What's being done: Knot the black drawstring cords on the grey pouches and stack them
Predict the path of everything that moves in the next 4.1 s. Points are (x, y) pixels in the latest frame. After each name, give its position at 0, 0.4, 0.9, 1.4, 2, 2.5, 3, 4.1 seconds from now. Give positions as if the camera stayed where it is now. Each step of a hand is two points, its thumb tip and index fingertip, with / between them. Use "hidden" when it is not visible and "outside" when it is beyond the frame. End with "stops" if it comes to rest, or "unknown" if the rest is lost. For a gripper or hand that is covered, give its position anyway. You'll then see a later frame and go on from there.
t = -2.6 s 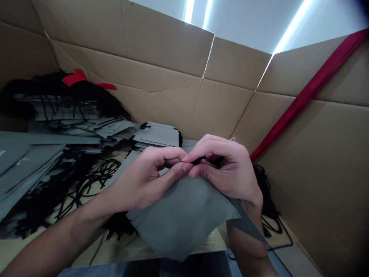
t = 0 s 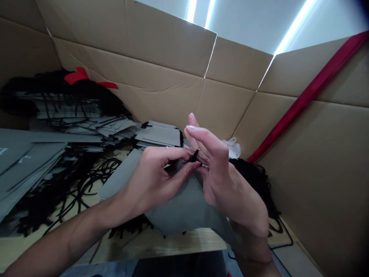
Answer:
grey INTEX drawstring pouch: (182, 204) (191, 216) (169, 215) (160, 223) (171, 206) (176, 187) (157, 152) (179, 196)
grey INTEX drawstring pouch: hidden (223, 205) (212, 220) (214, 202) (216, 187) (225, 169) (198, 176) (226, 170)
left hand: (195, 162)/(197, 171) (195, 152)/(191, 157) (190, 146)/(185, 159) (186, 161)/(189, 166) (190, 164)/(192, 170) (178, 139)/(180, 142) (143, 104)/(142, 108) (192, 157)/(195, 164)
right hand: (195, 171)/(184, 129) (191, 168)/(193, 155) (192, 163)/(192, 151) (203, 155)/(204, 156) (201, 156)/(202, 159) (197, 168)/(211, 158) (186, 180)/(148, 166) (188, 167)/(199, 169)

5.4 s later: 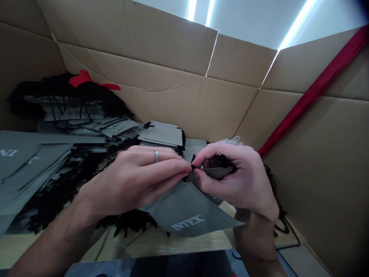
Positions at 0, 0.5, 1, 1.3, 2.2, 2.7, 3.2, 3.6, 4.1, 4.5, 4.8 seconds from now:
grey INTEX drawstring pouch: (187, 209) (183, 208) (178, 221) (185, 205) (191, 197) (192, 199) (191, 201) (191, 214) (183, 220) (191, 232) (188, 205)
grey INTEX drawstring pouch: (219, 175) (216, 177) (220, 173) (221, 178) (233, 170) (230, 169) (230, 170) (229, 178) (216, 201) (217, 195) (224, 170)
left hand: (181, 173)/(190, 175) (183, 177)/(184, 184) (186, 174)/(188, 174) (186, 178)/(188, 180) (198, 172)/(202, 161) (196, 168)/(205, 164) (197, 172)/(194, 181) (198, 174)/(192, 189) (194, 182)/(180, 203) unknown
right hand: (198, 170)/(195, 169) (198, 174)/(193, 172) (198, 171)/(198, 168) (199, 174)/(199, 175) (201, 164)/(208, 163) (197, 164)/(203, 162) (195, 162)/(206, 159) (191, 187)/(199, 159) (193, 191)/(201, 177) (190, 187)/(196, 169) (188, 174)/(197, 168)

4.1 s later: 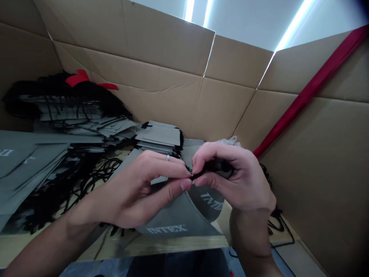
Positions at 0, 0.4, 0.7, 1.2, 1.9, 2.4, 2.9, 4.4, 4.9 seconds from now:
grey INTEX drawstring pouch: (176, 217) (184, 229) (181, 203) (187, 207) (176, 230) (183, 243) (178, 246) (180, 243) (194, 240)
grey INTEX drawstring pouch: (209, 199) (210, 193) (218, 169) (219, 169) (218, 172) (214, 209) (210, 210) (205, 191) (213, 204)
right hand: (186, 189)/(195, 176) (184, 185)/(189, 168) (183, 173)/(191, 167) (183, 176)/(190, 167) (184, 180)/(187, 176) (186, 213)/(197, 189) (193, 211)/(195, 181) (183, 178)/(190, 176) (191, 176)/(193, 184)

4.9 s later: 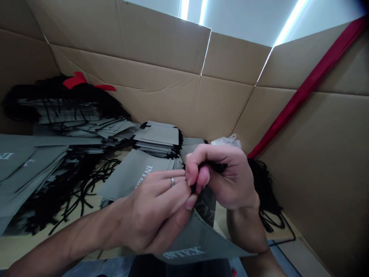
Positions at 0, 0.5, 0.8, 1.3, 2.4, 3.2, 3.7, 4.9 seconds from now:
grey INTEX drawstring pouch: (187, 239) (182, 229) (182, 215) (182, 220) (185, 229) (179, 216) (177, 209) (184, 223)
grey INTEX drawstring pouch: (206, 202) (203, 181) (202, 181) (206, 187) (208, 200) (207, 179) (203, 179) (204, 189)
left hand: (184, 192)/(178, 218) (185, 175)/(178, 194) (185, 173)/(179, 190) (187, 184)/(178, 205) (191, 190)/(191, 210) (186, 172)/(176, 192) (189, 161)/(188, 177) (185, 147)/(177, 178)
right hand: (185, 174)/(187, 182) (189, 164)/(192, 152) (183, 170)/(189, 157) (186, 164)/(194, 169) (188, 192)/(190, 184) (187, 161)/(192, 153) (180, 163)/(188, 160) (194, 155)/(192, 158)

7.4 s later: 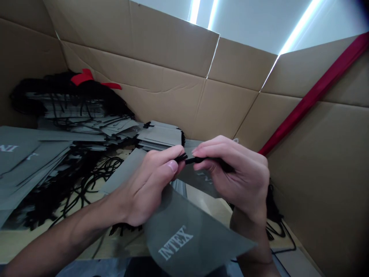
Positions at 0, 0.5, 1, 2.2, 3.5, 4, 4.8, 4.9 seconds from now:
grey INTEX drawstring pouch: (187, 231) (177, 206) (177, 215) (187, 194) (182, 205) (181, 209) (186, 209) (187, 200)
grey INTEX drawstring pouch: (201, 178) (207, 174) (208, 175) (210, 174) (221, 173) (218, 175) (224, 167) (223, 171)
left hand: (181, 156)/(173, 178) (187, 164)/(186, 164) (188, 163)/(184, 163) (194, 165)/(194, 158) (179, 171)/(196, 173) (174, 171)/(194, 176) (193, 173)/(194, 169) (192, 172)/(192, 180)
right hand: (193, 160)/(194, 162) (200, 158)/(200, 164) (196, 160)/(199, 164) (193, 159)/(195, 161) (203, 172)/(198, 169) (202, 180)/(198, 174) (199, 164)/(203, 161) (196, 169)/(202, 157)

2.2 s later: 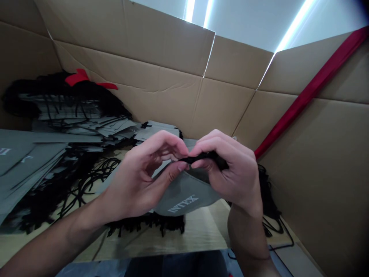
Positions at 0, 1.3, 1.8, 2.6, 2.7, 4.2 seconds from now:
grey INTEX drawstring pouch: (182, 194) (177, 205) (176, 208) (181, 208) (182, 199) (173, 239)
grey INTEX drawstring pouch: (205, 172) (216, 171) (213, 174) (219, 165) (217, 169) (203, 195)
left hand: (189, 164)/(189, 157) (174, 170)/(191, 172) (169, 170)/(189, 175) (189, 172)/(189, 168) (188, 171)/(188, 179) (190, 176)/(179, 196)
right hand: (188, 158)/(190, 160) (199, 171)/(193, 168) (198, 179)/(193, 173) (194, 163)/(197, 160) (191, 168)/(196, 156) (197, 167)/(197, 168)

